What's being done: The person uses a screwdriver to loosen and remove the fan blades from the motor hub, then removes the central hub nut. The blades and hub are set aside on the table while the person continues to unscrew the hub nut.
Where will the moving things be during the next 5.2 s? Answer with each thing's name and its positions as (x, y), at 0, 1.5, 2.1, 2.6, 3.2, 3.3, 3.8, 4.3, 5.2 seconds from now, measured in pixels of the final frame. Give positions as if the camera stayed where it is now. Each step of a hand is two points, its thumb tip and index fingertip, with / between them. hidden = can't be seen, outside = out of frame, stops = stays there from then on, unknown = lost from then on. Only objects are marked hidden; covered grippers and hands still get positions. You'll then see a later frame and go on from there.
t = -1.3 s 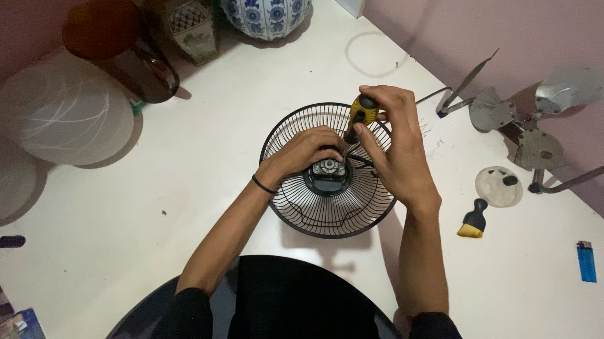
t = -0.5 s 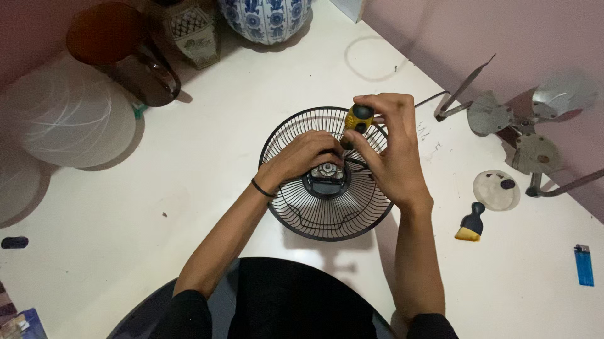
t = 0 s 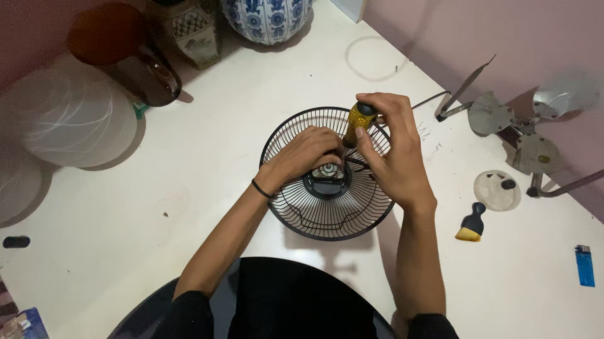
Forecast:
yellow and black screwdriver: (357, 126) (364, 114) (418, 134) (446, 185) (406, 209) (405, 208) (403, 202) (402, 204) (407, 205)
long dark screw: hidden hidden hidden hidden (385, 178) (386, 178) (392, 175) (395, 174) (422, 184)
left hand: (343, 166)/(339, 157) (344, 159)/(345, 154) (337, 172)/(342, 160) (353, 184)/(361, 174) (379, 180)/(387, 172) (381, 181)/(387, 173) (387, 180)/(390, 170) (390, 178)/(393, 168) (421, 189)/(425, 179)
right hand: (358, 132)/(360, 98) (353, 122)/(374, 79) (427, 130)/(488, 110) (460, 164)/(487, 142) (409, 190)/(424, 175) (406, 190)/(422, 175) (403, 187)/(418, 171) (403, 188)/(420, 176) (413, 202)/(414, 195)

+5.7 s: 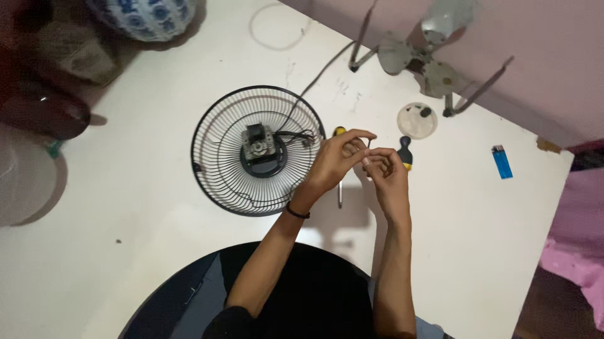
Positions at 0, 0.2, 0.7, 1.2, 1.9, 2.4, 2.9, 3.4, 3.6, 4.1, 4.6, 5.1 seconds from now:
yellow and black screwdriver: (340, 162) (340, 162) (340, 162) (340, 162) (340, 162) (340, 162) (340, 162) (340, 162) (340, 162) (340, 162) (327, 164) (335, 148)
long dark screw: (369, 144) (381, 138) (400, 121) (410, 116) (414, 121) stops
left hand: (368, 153)/(373, 138) (381, 145)/(383, 131) (400, 125)/(400, 112) (409, 119)/(409, 108) (416, 124)/(413, 112) (412, 126)/(413, 115) (405, 151)/(400, 140) (402, 160)/(400, 150) (417, 182)/(419, 172) (364, 225)/(365, 217) (308, 211)/(308, 201) (216, 153)/(218, 143)
right hand: (364, 159)/(368, 153) (377, 155)/(380, 149) (405, 147)/(440, 119) (401, 142)/(432, 112) (404, 142)/(432, 116) (404, 139)/(432, 115) (401, 150)/(436, 115) (442, 123)/(460, 107) (465, 115)/(458, 107) (399, 67)/(399, 59) (321, 135)/(334, 120) (331, 128)/(347, 115)

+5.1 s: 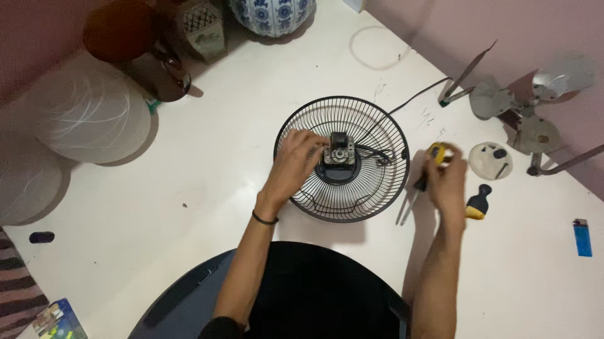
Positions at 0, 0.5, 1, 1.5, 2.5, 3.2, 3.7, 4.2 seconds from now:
yellow and black screwdriver: (424, 177) (402, 115) (358, 106) (352, 108) (333, 114) stops
right hand: (427, 156)/(444, 148) (407, 110)/(432, 84) (357, 101)/(380, 71) (349, 105)/(371, 75) (322, 118)/(335, 90) (321, 114)/(332, 88) (320, 113)/(331, 89) (315, 117)/(330, 90)

